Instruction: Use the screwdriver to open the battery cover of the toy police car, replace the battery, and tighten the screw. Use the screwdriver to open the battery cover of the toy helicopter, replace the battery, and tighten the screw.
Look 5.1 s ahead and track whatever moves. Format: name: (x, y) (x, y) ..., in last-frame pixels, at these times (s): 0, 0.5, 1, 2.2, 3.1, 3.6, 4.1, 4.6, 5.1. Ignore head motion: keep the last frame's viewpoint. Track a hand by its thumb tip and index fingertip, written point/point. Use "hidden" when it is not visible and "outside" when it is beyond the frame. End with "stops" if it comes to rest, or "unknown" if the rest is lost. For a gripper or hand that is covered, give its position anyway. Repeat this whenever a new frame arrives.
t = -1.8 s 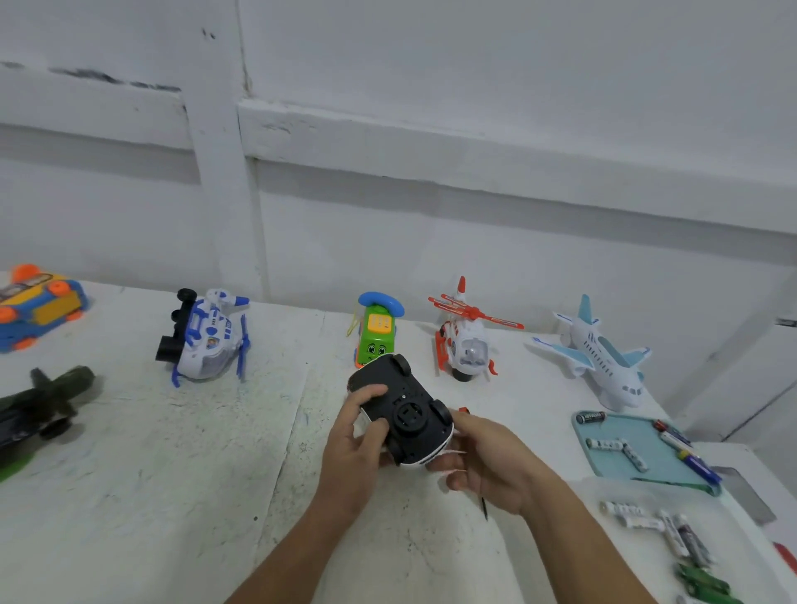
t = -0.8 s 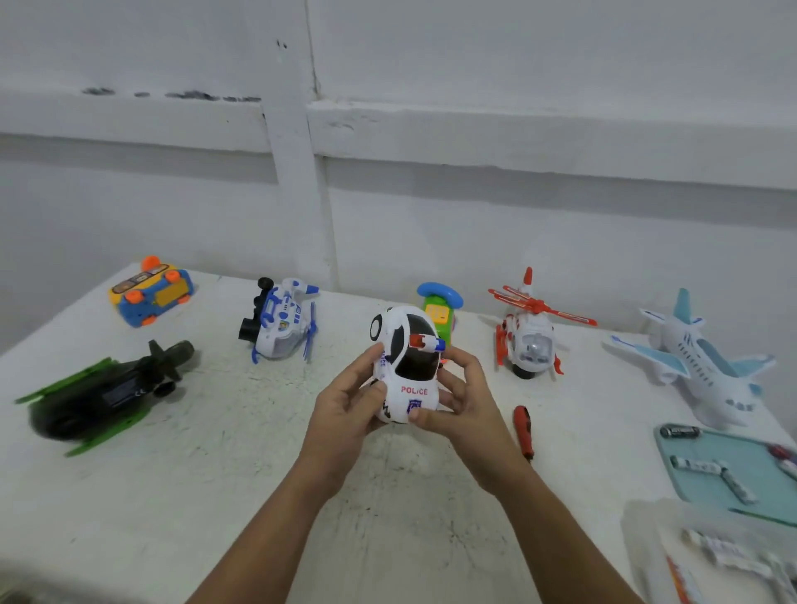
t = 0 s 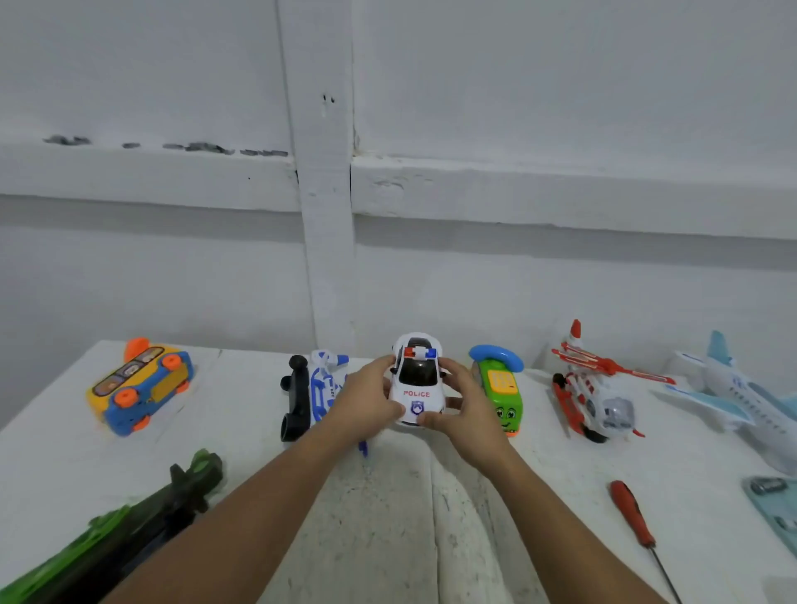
white toy police car: (417, 379) (406, 390) stops
white and blue toy helicopter: (316, 396) (316, 396) (316, 396) (317, 409) (558, 518) (633, 579) (654, 594) stops
red-handled screwdriver: (644, 536) (644, 536) (644, 536) (644, 536) (644, 536) (644, 536) (644, 536) (709, 479) (778, 479)
left hand: (403, 411)/(398, 357) (391, 412)/(391, 380) (388, 407)/(387, 379) (306, 423)/(291, 382) outside/(556, 488) outside/(639, 552) outside/(657, 565) outside/(653, 566) outside/(658, 567)
right hand: (413, 419)/(431, 361) (401, 417)/(413, 365) (403, 415)/(417, 364) (312, 399)/(333, 392) (590, 523)/(571, 472) (681, 597)/(636, 526) (671, 525)/(648, 480) (711, 484)/(726, 428) (755, 473)/outside

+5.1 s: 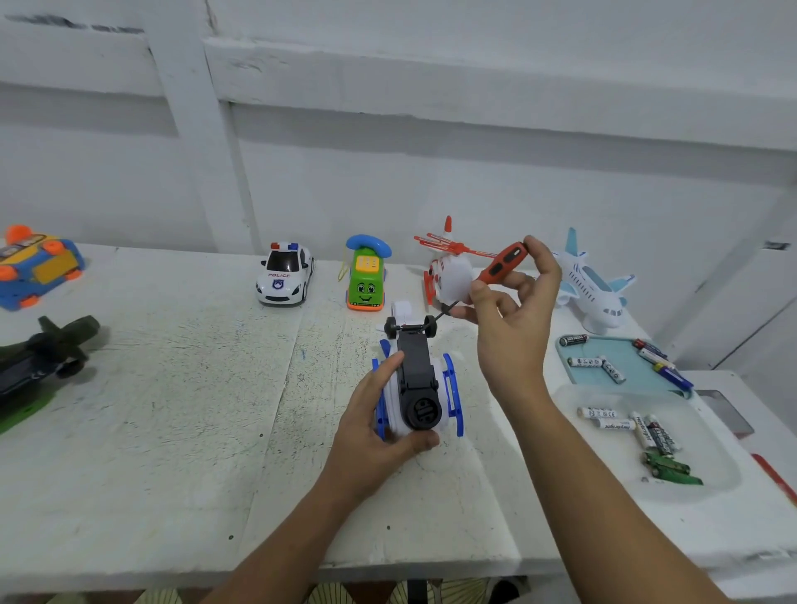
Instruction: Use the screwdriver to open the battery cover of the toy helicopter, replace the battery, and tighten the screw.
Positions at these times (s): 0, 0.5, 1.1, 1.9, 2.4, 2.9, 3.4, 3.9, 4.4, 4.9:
white and blue toy helicopter: (416, 382) (416, 381) (418, 382) (417, 379) (416, 380) (417, 378) (419, 382) (415, 380) (410, 381) (454, 372)
red-handled screwdriver: (484, 279) (466, 283) (453, 294) (454, 282) (479, 285) (474, 293) (479, 289) (509, 315) (477, 311) (532, 302)
white AA battery with black print: hidden hidden hidden hidden hidden hidden hidden (421, 362) (416, 360) (464, 349)
white AA battery with black print: hidden hidden hidden hidden hidden hidden hidden (409, 363) (404, 361) (451, 349)
left hand: (442, 436)/(407, 354) (442, 436)/(408, 354) (443, 436)/(409, 355) (443, 434)/(405, 352) (441, 435)/(407, 354) (440, 435)/(407, 355) (441, 438)/(407, 357) (441, 437)/(404, 357) (439, 444)/(404, 355) (472, 430)/(449, 344)
right hand: (480, 282)/(523, 235) (455, 292)/(490, 246) (456, 274)/(453, 234) (446, 274)/(445, 237) (456, 293)/(501, 229) (452, 299)/(494, 245) (457, 299)/(492, 239) (479, 321)/(526, 271) (450, 315)/(511, 264) (506, 304)/(571, 255)

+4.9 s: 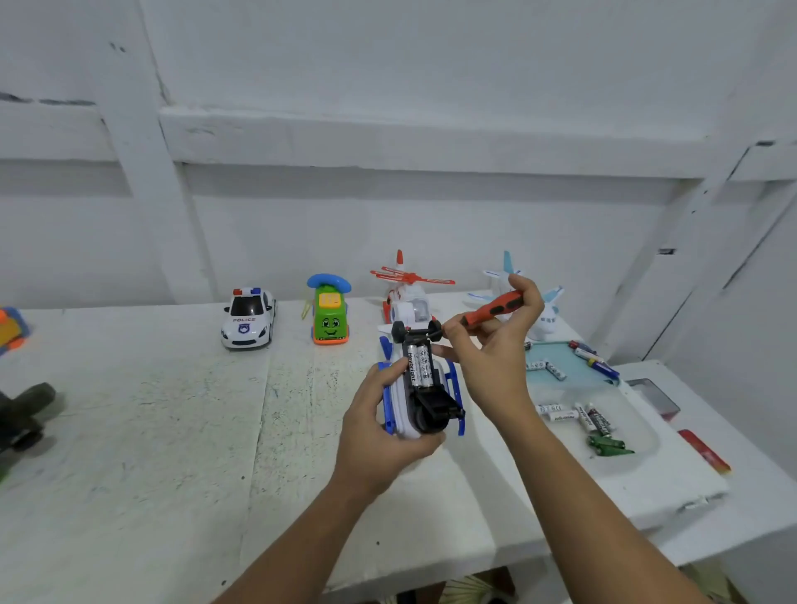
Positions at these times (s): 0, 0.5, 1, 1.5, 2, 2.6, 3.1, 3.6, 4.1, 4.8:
white and blue toy helicopter: (420, 386) (530, 346) (555, 357) (563, 363) (564, 362) (566, 365) (568, 357) (567, 357) (567, 360) (566, 368)
red-handled screwdriver: (476, 318) (686, 283) (750, 331) outside outside (788, 398) outside outside outside outside
white AA battery with black print: (426, 365) (538, 329) (566, 350) hidden hidden hidden hidden hidden hidden hidden
white AA battery with black print: (415, 366) (508, 331) (534, 338) (539, 350) (539, 349) (548, 397) (556, 439) stops
white AA battery with black print: hidden hidden hidden hidden hidden hidden (542, 346) (542, 346) (549, 358) (579, 412)
left hand: (441, 435)/(412, 363) (558, 394)/(529, 324) (573, 407)/(555, 341) (575, 414)/(566, 348) (587, 411)/(566, 348) (582, 416)/(579, 355) (589, 408)/(569, 342) (594, 408)/(562, 342) (591, 412)/(563, 346) (579, 418)/(565, 351)
right hand: (456, 322)/(500, 277) (566, 293)/(619, 251) (628, 332)/(681, 294) (641, 361)/(695, 331) (633, 374)/(689, 368) (661, 389)/(723, 372) (641, 305)/(693, 288) (636, 296)/(674, 272) (648, 298)/(664, 254) (626, 325)/(655, 292)

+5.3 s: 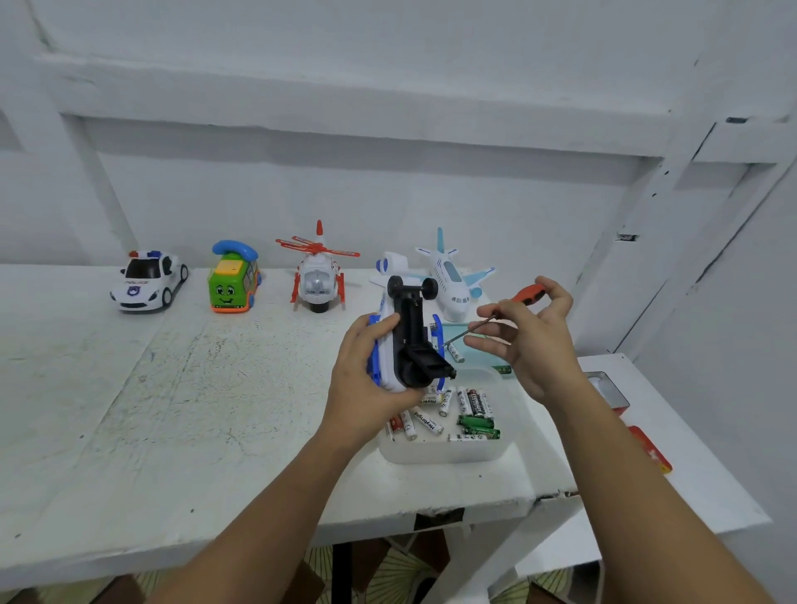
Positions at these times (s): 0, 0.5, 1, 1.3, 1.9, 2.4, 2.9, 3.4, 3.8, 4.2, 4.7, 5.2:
white and blue toy helicopter: (407, 336) (321, 318) (283, 318) (284, 314) (307, 310) (314, 310) (314, 309) (319, 306) (326, 306) (336, 301) (345, 302) (348, 308)
red-handled screwdriver: (504, 310) (299, 248) (238, 285) (253, 294) (307, 297) stops
white AA battery: hidden hidden hidden hidden (419, 341) (369, 280) (315, 289) (319, 299) (323, 294) (332, 289) (341, 292) (345, 298)
white AA battery: (455, 352) (455, 352) (455, 352) (455, 352) (455, 352) (455, 352) (455, 352) (455, 352) (455, 352) (455, 352) (455, 352) (413, 306)
left hand: (423, 393)/(400, 321) (343, 362)/(311, 299) (302, 366)/(277, 300) (305, 369)/(278, 297) (326, 345)/(303, 293) (338, 348)/(305, 287) (341, 343)/(308, 282) (345, 347)/(312, 285) (348, 347)/(319, 286) (358, 344)/(329, 283) (370, 341)/(338, 283) (374, 348)/(340, 289)
right hand: (494, 307)/(526, 276) (403, 292)/(416, 255) (353, 341)/(358, 307) (356, 345)/(365, 313) (427, 346)/(415, 341) (371, 274)/(378, 264) (312, 283)/(318, 278) (317, 290)/(312, 278) (323, 291)/(314, 283) (344, 295)/(334, 272) (420, 339)/(423, 326) (413, 310)/(415, 296)

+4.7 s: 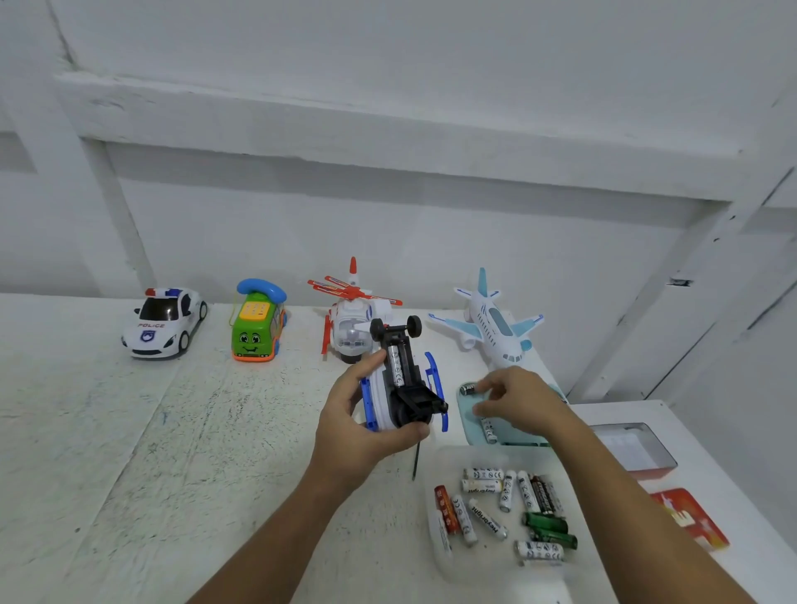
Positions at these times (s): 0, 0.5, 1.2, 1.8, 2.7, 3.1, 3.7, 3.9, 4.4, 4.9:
white and blue toy helicopter: (400, 379) (403, 386) (404, 387) (412, 383) (462, 371) (463, 372) (452, 372) (445, 371) (424, 370) (407, 379)
white AA battery: (488, 428) (470, 375) (406, 360) (407, 366) (462, 357) (462, 358) (452, 357) (445, 357) (419, 357) (401, 366)
white AA battery: hidden hidden hidden hidden (560, 402) (541, 402) (507, 364) (492, 351) (452, 340) (415, 357)
left hand: (432, 432)/(391, 353) (436, 440)/(393, 360) (439, 441)/(395, 356) (441, 436)/(406, 357) (491, 421)/(452, 346) (490, 423)/(451, 350) (478, 423)/(441, 350) (471, 421)/(435, 349) (454, 421)/(414, 346) (437, 432)/(400, 354)
right hand: (473, 409)/(475, 391) (471, 380)/(471, 362) (397, 367)/(408, 352) (408, 366)/(399, 339) (555, 403)/(541, 393) (552, 399)/(539, 392) (507, 358)/(501, 344) (492, 345)/(487, 328) (450, 344)/(461, 336) (415, 366)/(424, 370)

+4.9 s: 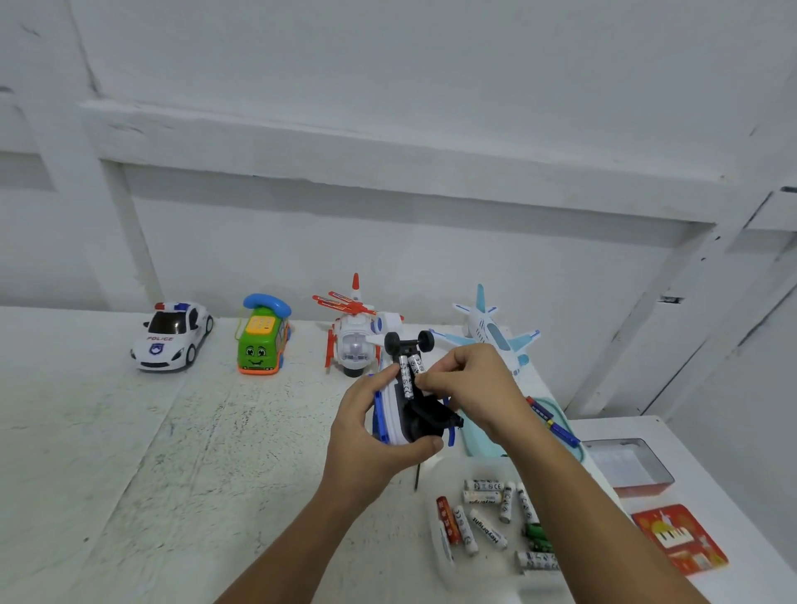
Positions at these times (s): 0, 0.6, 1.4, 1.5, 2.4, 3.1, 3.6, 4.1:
white and blue toy helicopter: (411, 391) (402, 391) (366, 394) (363, 396) (343, 393) (351, 403) (358, 405) (360, 408)
red-handled screwdriver: (417, 476) (417, 476) (417, 476) (417, 476) (417, 476) (424, 433) (417, 376) (417, 313)
white AA battery: (406, 377) (398, 377) (361, 376) hidden hidden hidden hidden hidden
white AA battery: (418, 370) (410, 376) (371, 372) hidden hidden hidden hidden hidden
left hand: (439, 442)/(405, 367) (429, 448)/(395, 371) (395, 449)/(360, 375) (394, 451)/(357, 376) (373, 449)/(340, 374) (381, 448)/(341, 383) (390, 454)/(351, 389) (392, 454)/(351, 388)
right hand: (418, 378)/(427, 382) (406, 379)/(424, 385) (383, 401)/(391, 391) (377, 380)/(385, 375) (354, 375)/(356, 365) (413, 416)/(419, 386) (424, 362)/(423, 338) (437, 298)/(455, 272)

